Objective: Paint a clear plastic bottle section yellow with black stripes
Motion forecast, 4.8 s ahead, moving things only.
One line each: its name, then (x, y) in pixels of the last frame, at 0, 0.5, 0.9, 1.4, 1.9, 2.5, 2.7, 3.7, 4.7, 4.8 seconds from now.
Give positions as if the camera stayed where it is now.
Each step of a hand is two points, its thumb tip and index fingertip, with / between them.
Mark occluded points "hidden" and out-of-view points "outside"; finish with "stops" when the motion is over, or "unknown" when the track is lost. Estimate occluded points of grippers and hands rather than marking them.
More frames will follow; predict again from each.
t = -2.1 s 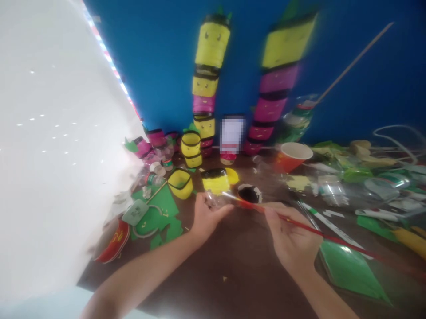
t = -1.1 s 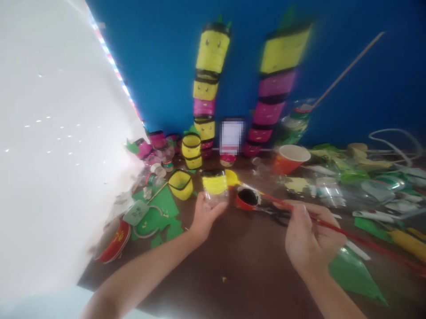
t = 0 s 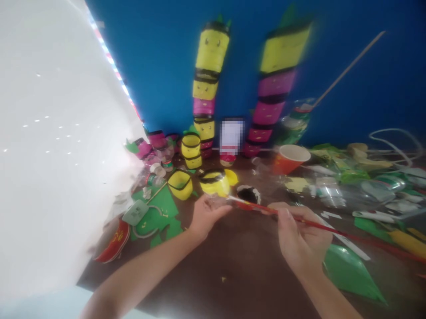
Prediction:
long red paintbrush: (308, 222) (309, 225) (305, 224) (310, 222) (309, 221) (311, 218) (314, 216) (303, 231) (300, 233) (305, 232)
right hand: (278, 209)/(274, 212) (277, 208)/(272, 212) (276, 207)/(271, 211) (278, 206)/(273, 210) (280, 204)/(275, 209) (277, 202)/(274, 205) (284, 199)/(280, 203) (271, 214)/(269, 216) stops

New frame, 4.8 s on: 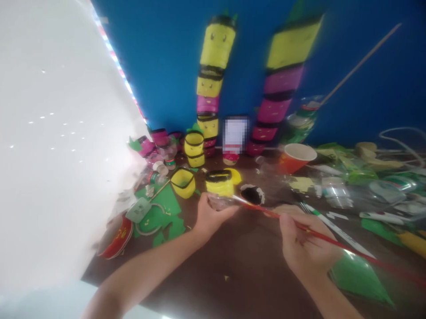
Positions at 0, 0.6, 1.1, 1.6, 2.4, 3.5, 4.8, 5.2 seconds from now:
yellow and black painted clear bottle section: (220, 189) (220, 189) (219, 189) (219, 188) (219, 189) (219, 188) (215, 191) (229, 202)
long red paintbrush: (313, 232) (309, 233) (304, 235) (311, 232) (309, 227) (299, 239) (274, 242) (262, 233)
left hand: (237, 207)/(219, 196) (237, 207)/(220, 196) (237, 206)/(219, 196) (236, 206)/(220, 195) (237, 206)/(220, 196) (235, 205)/(219, 196) (232, 207)/(217, 195) (242, 224)/(221, 209)
right hand: (276, 214)/(274, 218) (274, 215)/(270, 218) (275, 216)/(271, 219) (277, 214)/(274, 217) (276, 211)/(274, 213) (271, 222)/(267, 224) (264, 212)/(254, 205) (256, 214)/(250, 203)

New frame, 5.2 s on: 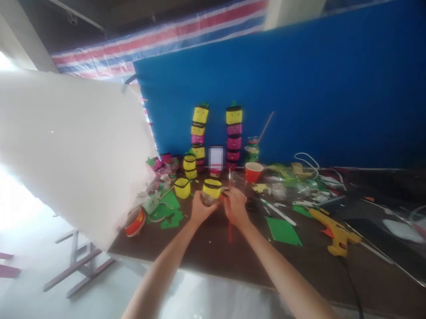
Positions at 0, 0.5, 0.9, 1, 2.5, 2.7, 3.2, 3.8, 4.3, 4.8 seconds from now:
yellow and black painted clear bottle section: (211, 191) (208, 190) (200, 189) (205, 189) (202, 187) (201, 188) (200, 187) (201, 185) (203, 185) (205, 185)
long red paintbrush: (230, 208) (232, 201) (231, 202) (230, 202) (244, 199) (251, 183) (235, 172) (234, 171) (232, 171) (255, 182)
left hand: (219, 203)/(207, 197) (216, 201)/(204, 194) (209, 197)/(197, 191) (211, 198)/(199, 190) (211, 194)/(201, 188) (209, 194)/(199, 190) (210, 192)/(202, 190) (210, 193)/(202, 191) (211, 192)/(203, 190) (212, 193)/(206, 191)
right hand: (227, 198)/(223, 192) (230, 198)/(229, 187) (230, 197)/(230, 186) (230, 197)/(230, 186) (235, 192)/(230, 192) (232, 180)/(230, 185) (225, 175)/(222, 178) (224, 176)/(223, 180) (223, 176)/(222, 179) (239, 177)/(237, 179)

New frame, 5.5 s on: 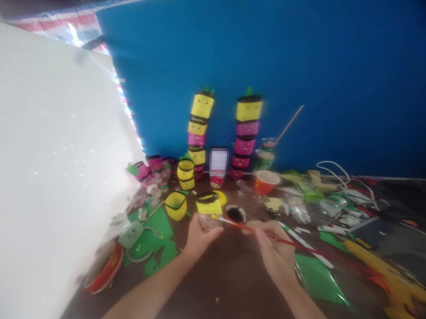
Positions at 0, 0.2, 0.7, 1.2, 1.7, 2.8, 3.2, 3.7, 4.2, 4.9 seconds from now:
long red paintbrush: (274, 238) (275, 239) (282, 243) (287, 245) (283, 250) (290, 241) (292, 239) (289, 246) (287, 245) (285, 248)
right hand: (256, 227)/(256, 233) (254, 228)/(254, 232) (257, 228)/(257, 232) (261, 230)/(262, 235) (258, 232)/(259, 236) (262, 226)/(260, 228) (266, 225)/(265, 227) (261, 231)/(260, 235) stops

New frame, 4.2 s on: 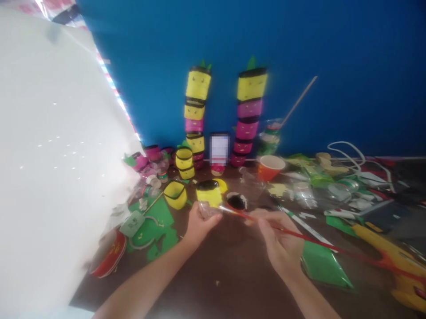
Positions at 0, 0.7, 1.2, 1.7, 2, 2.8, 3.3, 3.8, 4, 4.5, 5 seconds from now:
long red paintbrush: (290, 232) (287, 234) (285, 238) (287, 237) (286, 237) (290, 237) (284, 237) (290, 234) (291, 233) (300, 226) (291, 206)
left hand: (220, 214)/(208, 208) (218, 213)/(207, 205) (221, 216)/(208, 208) (221, 216)/(208, 207) (221, 216)/(208, 208) (221, 215)/(207, 208) (221, 215)/(207, 207) (220, 214)/(207, 206) (219, 214)/(208, 205) (211, 211)/(208, 204) (210, 210)/(206, 200)
right hand: (259, 217)/(258, 222) (260, 218)/(260, 223) (254, 220)/(253, 223) (255, 220)/(253, 223) (254, 220)/(252, 223) (254, 219)/(254, 224) (252, 219)/(250, 223) (256, 217)/(255, 221) (258, 216)/(258, 220) (277, 210)/(275, 212) (252, 191)/(249, 192)

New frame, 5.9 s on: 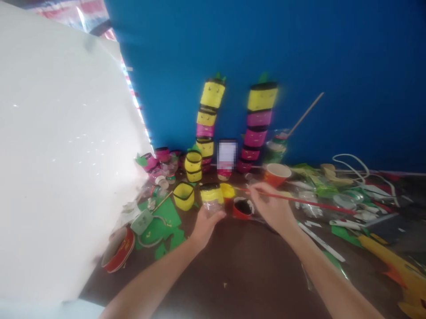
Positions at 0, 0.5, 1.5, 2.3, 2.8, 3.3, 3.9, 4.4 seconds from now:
long red paintbrush: (290, 198) (292, 228) (297, 226) (298, 230) (296, 232) (292, 232) (296, 233) (292, 234)
right hand: (252, 191)/(250, 194) (272, 216)/(263, 219) (274, 214)/(265, 218) (272, 217)/(263, 221) stops

